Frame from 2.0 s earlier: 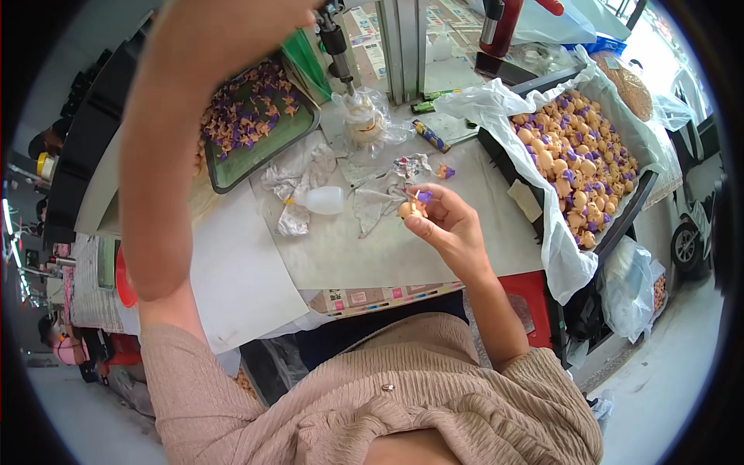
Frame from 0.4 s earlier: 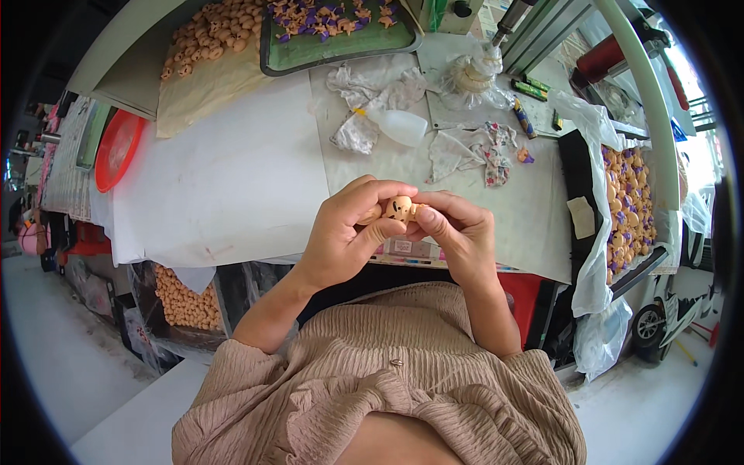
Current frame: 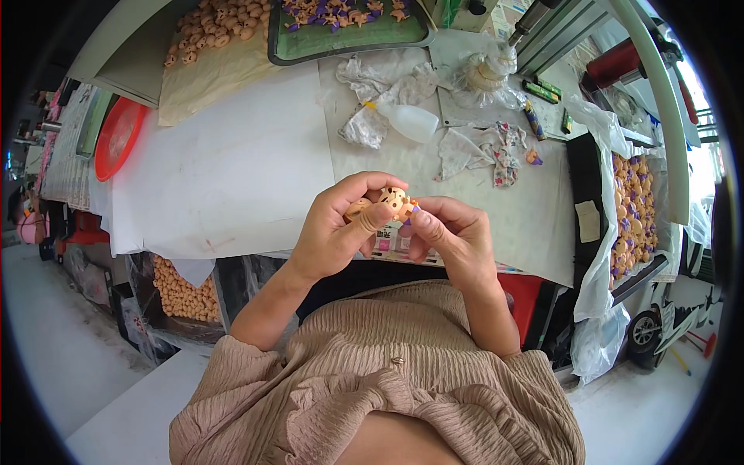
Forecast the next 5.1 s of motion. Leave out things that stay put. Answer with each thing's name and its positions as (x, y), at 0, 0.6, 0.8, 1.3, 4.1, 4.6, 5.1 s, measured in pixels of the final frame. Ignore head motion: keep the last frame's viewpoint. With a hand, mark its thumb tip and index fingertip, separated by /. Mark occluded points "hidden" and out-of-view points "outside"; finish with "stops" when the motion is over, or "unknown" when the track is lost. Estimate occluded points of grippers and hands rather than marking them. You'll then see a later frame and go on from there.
peach doll head: (393, 201) (359, 243) (353, 247) (364, 238) (453, 313) (453, 434) (486, 415)
purple and peach doll body: (412, 209) (378, 245) (373, 249) (379, 240) (475, 310) (472, 430) hidden
peach doll head: (358, 210) (335, 244) (332, 249) (343, 241) (432, 324) hidden hidden
left hand: (392, 208)/(401, 188) (357, 247)/(364, 237) (353, 248)/(357, 240) (359, 237)/(368, 231) (455, 333)/(463, 294) (449, 452)/(464, 408) (481, 421)/(492, 400)
right hand: (422, 207)/(404, 209) (379, 252)/(383, 253) (372, 252)/(379, 253) (381, 242)/(387, 245) unknown

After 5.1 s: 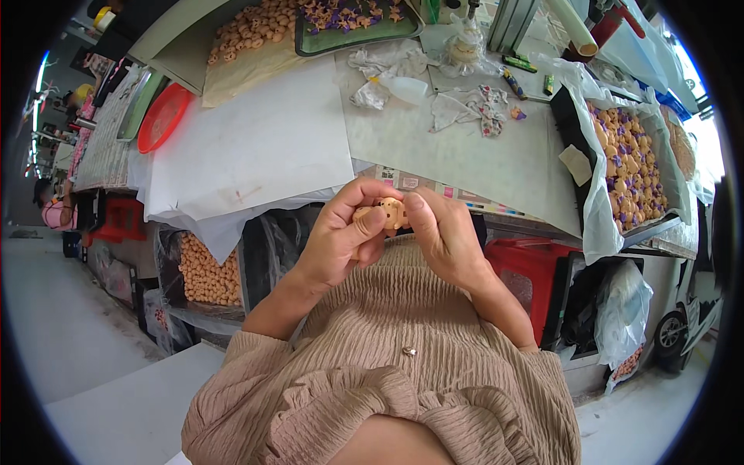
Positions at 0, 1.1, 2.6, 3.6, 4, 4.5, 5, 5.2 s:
peach doll head: (391, 213) (374, 158) (355, 139) (312, 118) (296, 111) (319, 88) (309, 78) (299, 78)
peach doll head: hidden hidden hidden hidden hidden (320, 120) (295, 106) (285, 106)
left hand: (379, 207)/(396, 198) (368, 154)/(376, 152) (374, 137)/(351, 145) (288, 129)/(305, 152) (312, 99)/(297, 114) (315, 69)/(322, 100) (292, 69)/(318, 71) (285, 67)/(312, 69)
right hand: (412, 196)/(410, 215) (384, 148)/(373, 176) (371, 128)/(363, 155) (310, 124)/(318, 149) (322, 96)/(314, 125) (379, 43)/(383, 66) (371, 92)/(373, 73) (367, 66)/(370, 49)

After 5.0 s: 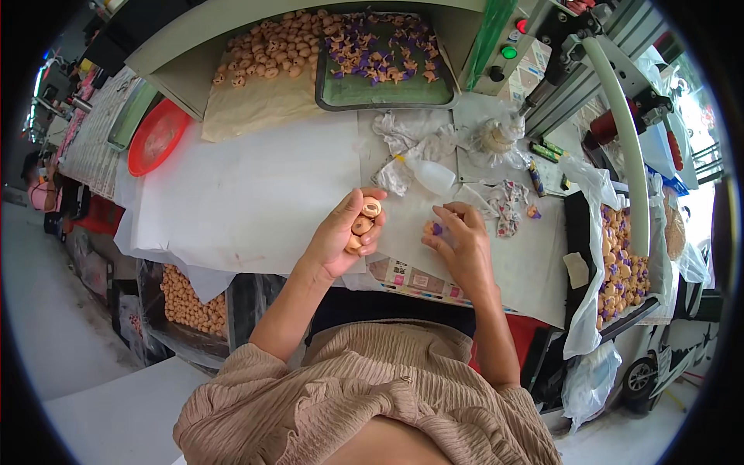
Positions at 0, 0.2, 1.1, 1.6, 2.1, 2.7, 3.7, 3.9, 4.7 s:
white glue bottle with yellow nozzle: (432, 176) (432, 176) (432, 176) (432, 178) (448, 192) (465, 224) stops
peach doll head: (371, 207) (358, 202) (220, 71) (239, 63) (349, 156) (391, 188) (394, 191) (398, 189) (402, 190)
peach doll head: (352, 243) (339, 239) hidden hidden (325, 191) (365, 224) (367, 225) (371, 222) (374, 223)
left hand: (351, 188)/(381, 197) (340, 181)/(373, 191) (222, 49)/(228, 46) (239, 47)/(241, 40) (340, 151)/(358, 140) (382, 189)/(389, 176) (387, 198)/(391, 178) (393, 200)/(393, 178) (396, 202)/(398, 178)
right hand: (433, 233)/(440, 211) (436, 200)/(442, 179) (421, 171)/(432, 146) (429, 167)/(439, 143) (418, 171)/(429, 154) (436, 204)/(458, 187) (443, 214)/(463, 202) stops

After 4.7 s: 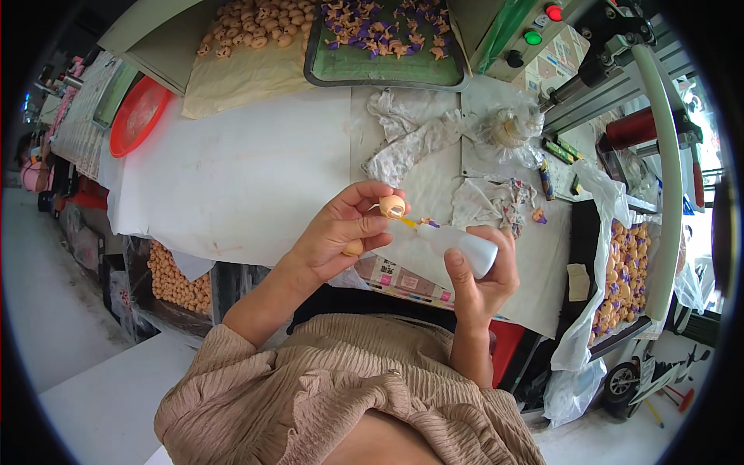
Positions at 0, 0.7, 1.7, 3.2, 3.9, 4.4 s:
white glue bottle with yellow nozzle: (464, 248) (465, 248) (433, 176) stops
peach doll head: (392, 207) (390, 207) (352, 193) (406, 241) (423, 238) (416, 235)
peach doll head: (352, 248) (352, 246) (318, 246) (365, 276) hidden hidden
left hand: (383, 222)/(389, 189) (382, 222)/(385, 189) (334, 194)/(354, 177) (398, 248)/(410, 222) (421, 247)/(426, 225) (415, 238)/(425, 218)
right hand: (445, 252)/(471, 232) (450, 250)/(475, 231) (425, 177)/(442, 158) (427, 253)/(431, 229) (437, 248)/(444, 225) (436, 244)/(444, 218)

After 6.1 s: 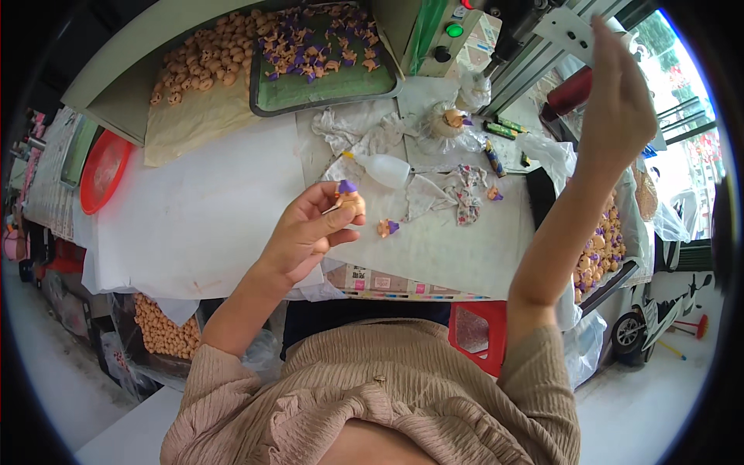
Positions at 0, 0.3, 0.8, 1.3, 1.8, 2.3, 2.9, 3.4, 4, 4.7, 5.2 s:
white glue bottle with yellow nozzle: (386, 170) (386, 170) (386, 170) (386, 170) (386, 170) (386, 170) (383, 169) (422, 201) (431, 227) (424, 226) (424, 225)
peach doll head: (352, 207) (377, 184) (429, 127) (472, 125) (470, 126) hidden hidden hidden hidden hidden hidden
peach doll head: hidden hidden hidden hidden hidden hidden (326, 215) (331, 213) (343, 217) stops
purple and peach doll body: (345, 189) (372, 166) (425, 111) (477, 120) (473, 119) hidden hidden hidden hidden hidden hidden
small peach doll with purple outfit: (457, 119) (470, 117) (616, 239) hidden hidden hidden hidden hidden hidden hidden hidden
left hand: (349, 211)/(353, 194) (373, 186)/(376, 169) (435, 125)/(431, 124) (476, 127)/(469, 109) (472, 130)/(465, 111) (446, 118)/(435, 103) (323, 211)/(328, 193) (319, 206)/(339, 192) (329, 215)/(345, 200) (328, 210)/(356, 208) (330, 210)/(357, 209)
right hand: (594, 18)/(587, 6) (463, 123)/(474, 107) (611, 236)/(626, 233) (564, 199)/(570, 178) unknown

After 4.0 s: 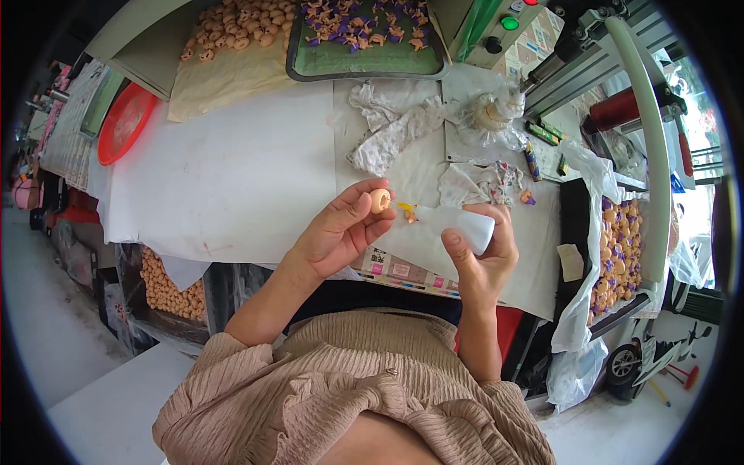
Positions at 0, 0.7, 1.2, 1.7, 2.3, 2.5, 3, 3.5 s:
white glue bottle with yellow nozzle: (460, 226) (453, 222) (453, 221) (462, 228) (457, 229) (461, 228) (467, 220) (427, 155)
peach doll head: (379, 200) (383, 200) (383, 203) (385, 201) (385, 201) (385, 202) (386, 204) (386, 214)
left hand: (364, 195)/(383, 183) (363, 190)/(393, 192) (365, 191)/(394, 194) (369, 197)/(390, 189) (371, 201)/(391, 188) (371, 200)/(391, 187) (368, 198)/(394, 194) (364, 205)/(392, 199)
right hand: (443, 230)/(466, 213) (440, 224)/(457, 210) (442, 221)/(459, 209) (451, 225)/(469, 215) (445, 227)/(463, 217) (447, 225)/(467, 215) (458, 219)/(475, 209) (427, 169)/(445, 147)

